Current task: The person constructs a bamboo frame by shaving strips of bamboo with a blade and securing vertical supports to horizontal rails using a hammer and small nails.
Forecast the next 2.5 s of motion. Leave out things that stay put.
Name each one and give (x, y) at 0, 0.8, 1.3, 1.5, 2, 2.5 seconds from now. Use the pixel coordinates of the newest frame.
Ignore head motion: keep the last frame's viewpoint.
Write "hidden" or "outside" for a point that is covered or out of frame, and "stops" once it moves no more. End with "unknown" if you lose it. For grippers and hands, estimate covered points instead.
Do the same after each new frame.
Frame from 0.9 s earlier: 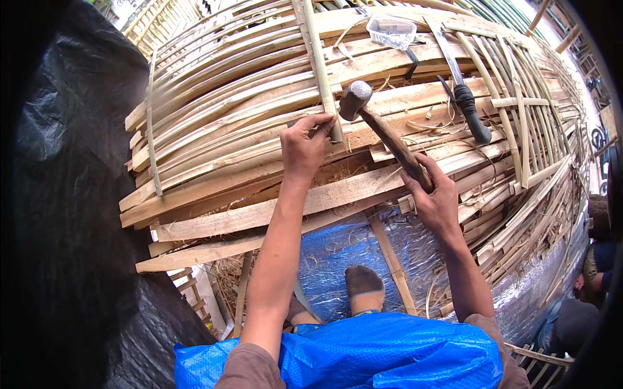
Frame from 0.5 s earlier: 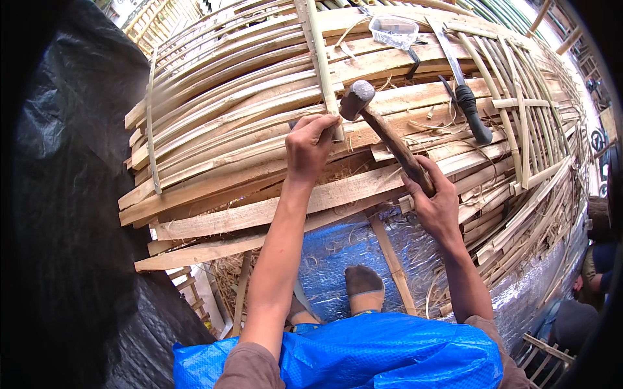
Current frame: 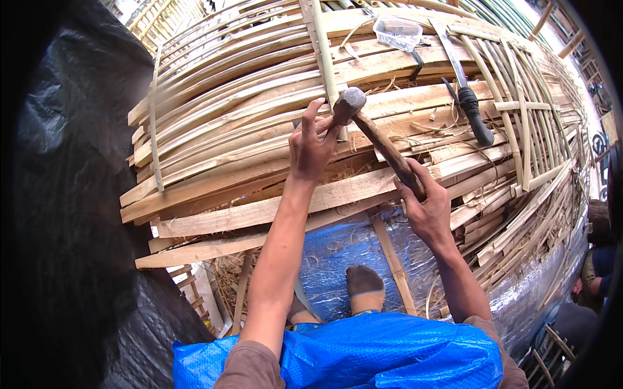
hammer with wooden handle: (379, 140) (377, 141) (381, 133) stops

